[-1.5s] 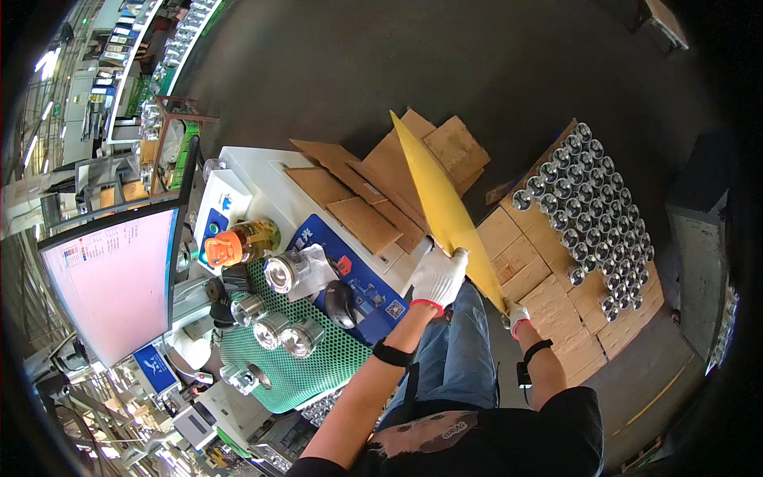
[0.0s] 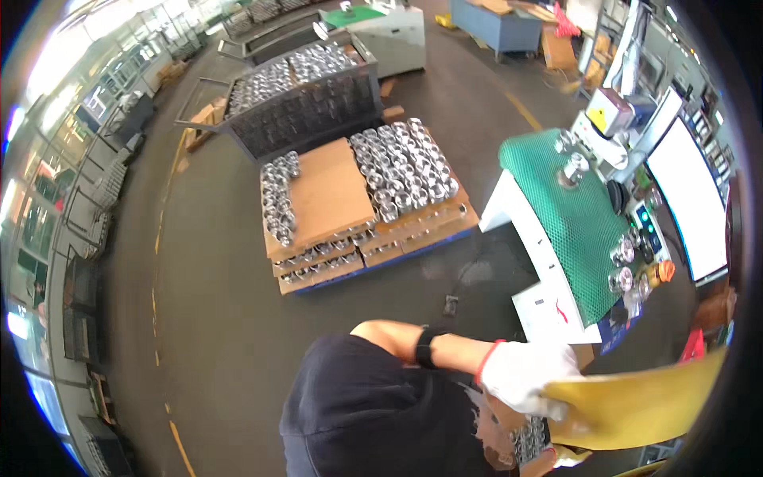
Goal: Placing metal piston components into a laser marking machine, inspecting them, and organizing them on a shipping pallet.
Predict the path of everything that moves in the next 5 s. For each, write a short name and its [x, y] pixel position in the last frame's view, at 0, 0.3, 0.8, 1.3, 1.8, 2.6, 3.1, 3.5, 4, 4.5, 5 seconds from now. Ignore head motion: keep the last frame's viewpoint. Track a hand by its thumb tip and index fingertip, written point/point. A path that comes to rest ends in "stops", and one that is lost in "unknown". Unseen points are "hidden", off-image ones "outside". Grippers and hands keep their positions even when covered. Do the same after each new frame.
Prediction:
large yellow divider sheet: [644, 405] [607, 275] [407, 108] [375, 140] [384, 150] [394, 158] [397, 163] [398, 168] [411, 167] stops
left hand: [565, 417]/[584, 396] [439, 324]/[461, 297] [329, 257]/[339, 240] [345, 228]/[348, 224] [372, 228]/[372, 224] [376, 241]/[381, 242] [385, 240]/[388, 245] [385, 239]/[389, 247] [373, 252]/[373, 264] [320, 263]/[315, 271] [375, 260]/[369, 263]
right hand: [587, 445]/[590, 433] [619, 425]/[625, 411] [579, 228]/[572, 218] [485, 159]/[481, 168] [468, 164]/[467, 172] [473, 194]/[477, 197] [478, 200]/[483, 205] [480, 202]/[489, 207] [452, 237]/[458, 237] [402, 368]/[400, 379] [289, 379]/[285, 379]

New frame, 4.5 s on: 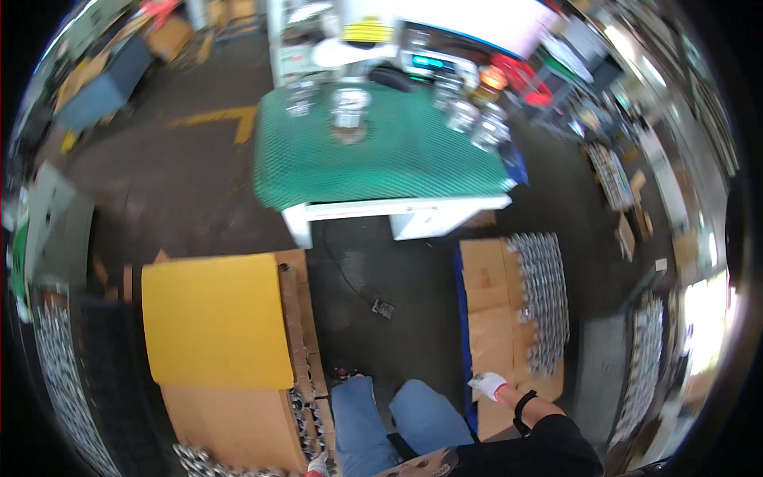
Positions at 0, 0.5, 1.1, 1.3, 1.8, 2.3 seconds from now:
left hand: [323, 449]/[331, 453] [338, 403]/[338, 407] [432, 367]/[423, 369] [458, 358]/[449, 357] [504, 302]/[492, 293] [542, 223]/[534, 219]
right hand: [468, 383]/[473, 383] [460, 473]/[456, 474] outside [472, 466]/[467, 466] [496, 426]/[492, 428] [537, 345]/[535, 344]

